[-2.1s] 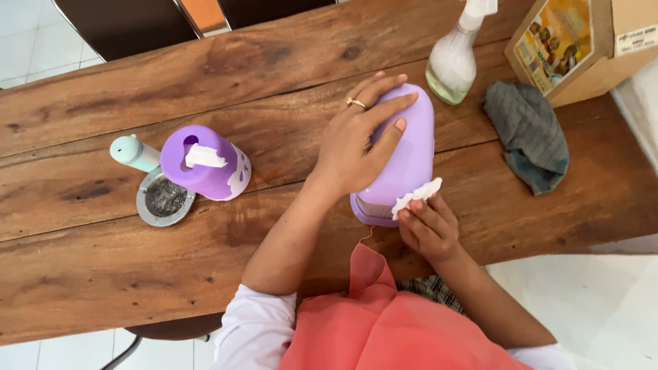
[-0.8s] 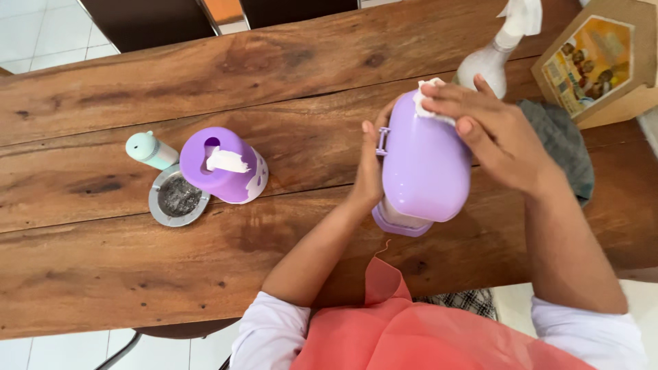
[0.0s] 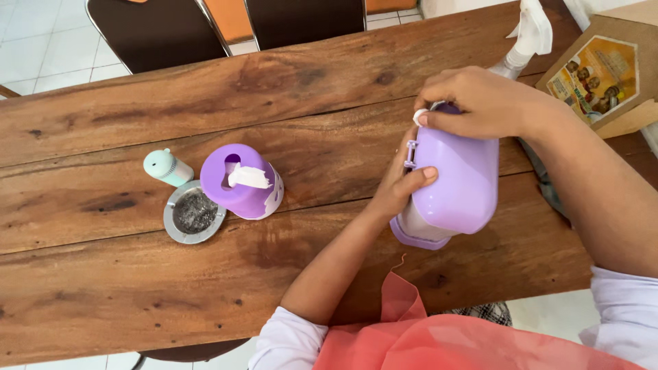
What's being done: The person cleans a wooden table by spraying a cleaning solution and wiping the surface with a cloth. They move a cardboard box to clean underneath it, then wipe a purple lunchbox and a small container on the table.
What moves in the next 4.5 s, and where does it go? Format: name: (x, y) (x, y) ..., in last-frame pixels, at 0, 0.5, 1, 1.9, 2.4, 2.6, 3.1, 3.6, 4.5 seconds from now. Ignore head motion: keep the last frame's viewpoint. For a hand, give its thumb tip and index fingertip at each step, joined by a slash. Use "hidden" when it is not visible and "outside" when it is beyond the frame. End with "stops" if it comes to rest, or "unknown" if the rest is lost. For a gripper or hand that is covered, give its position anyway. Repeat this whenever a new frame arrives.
purple lidded plastic container: (450, 177) (451, 183) (487, 202) (486, 222) (492, 225) (494, 228) (496, 226) (501, 222) (504, 212)
crumpled white tissue: (422, 117) (420, 127) (512, 117) (447, 167) (459, 173) (448, 185) (452, 186) (480, 181) (582, 281)
left hand: (431, 174)/(427, 118) (428, 166)/(429, 123) (485, 212)/(420, 148) (506, 243)/(437, 160) (507, 242)/(437, 162) (507, 247)/(440, 163) (509, 245)/(435, 160) (509, 245)/(432, 154) (490, 242)/(448, 159)
right hand: (423, 122)/(421, 116) (430, 122)/(428, 122) (502, 127)/(498, 116) (438, 192)/(444, 170) (450, 195)/(454, 171) (447, 207)/(445, 177) (450, 211)/(441, 170) (463, 202)/(471, 176) (549, 289)/(554, 241)

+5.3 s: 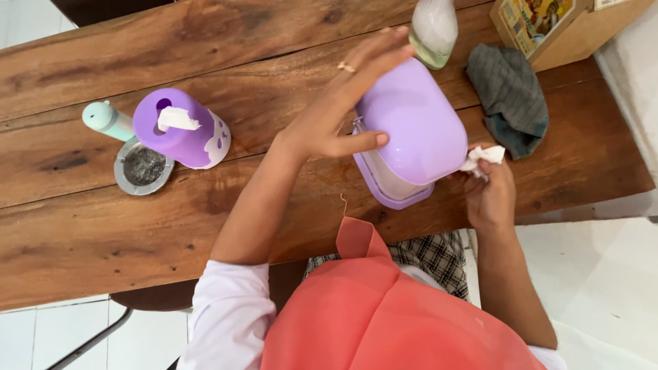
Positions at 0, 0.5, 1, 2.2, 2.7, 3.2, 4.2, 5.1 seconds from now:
purple lidded plastic container: (408, 132) (373, 122) (338, 92) (349, 89) (343, 83) (334, 84) (340, 89) (340, 84)
crumpled white tissue: (482, 158) (431, 154) (418, 124) (364, 145) (313, 177) (397, 99) (385, 118) (374, 102)
left hand: (381, 140)/(400, 60) (378, 131)/(350, 73) (299, 118)/(246, 47) (349, 144)/(300, 101) (348, 143)/(301, 104) (298, 134)/(252, 67) (296, 67)/(312, 47) (325, 85)/(321, 41)
right hand: (486, 162)/(475, 150) (427, 156)/(423, 142) (414, 130)/(421, 114) (371, 156)/(360, 142) (335, 171)/(330, 166) (396, 108)/(398, 106) (390, 130)/(394, 122) (372, 108)/(386, 95)

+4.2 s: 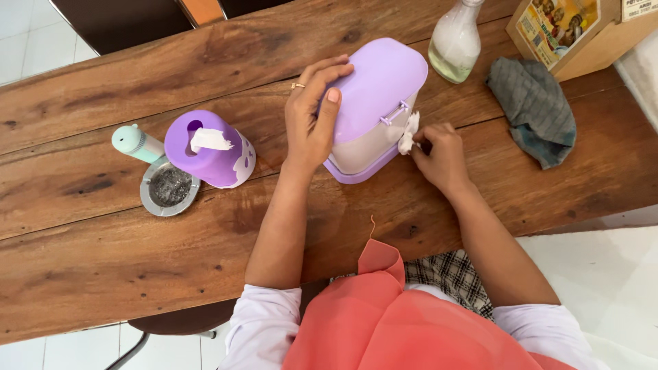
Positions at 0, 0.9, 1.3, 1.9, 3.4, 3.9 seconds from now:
crumpled white tissue: (408, 134) (402, 119) (380, 144) (357, 154) (373, 146) (364, 150)
left hand: (335, 89)/(348, 69) (361, 104)/(358, 64) (360, 102)/(355, 62) (355, 103)/(351, 64) (360, 100)/(358, 63) (359, 99)/(356, 66)
right hand: (413, 146)/(417, 138) (400, 125)/(415, 112) (370, 150)/(376, 154) (355, 165)/(349, 160) (373, 145)/(386, 150) (365, 146)/(376, 155)

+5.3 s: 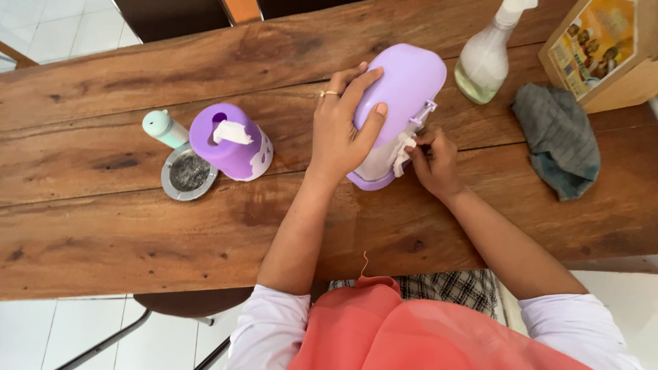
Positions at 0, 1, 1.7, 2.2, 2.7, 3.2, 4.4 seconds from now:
crumpled white tissue: (403, 150) (394, 142) (400, 140) (419, 130) (394, 184) (414, 151) (400, 178)
left hand: (382, 107)/(378, 71) (378, 101)/(372, 67) (383, 102)/(374, 67) (383, 101)/(371, 67) (385, 101)/(370, 66) (383, 99)/(368, 64) (386, 101)/(359, 58)
right hand: (407, 143)/(421, 143) (400, 144)/(404, 142) (408, 126)/(416, 132) (423, 121)/(428, 118) (398, 161)/(402, 160) (412, 129)/(419, 130) (412, 159)/(417, 153)

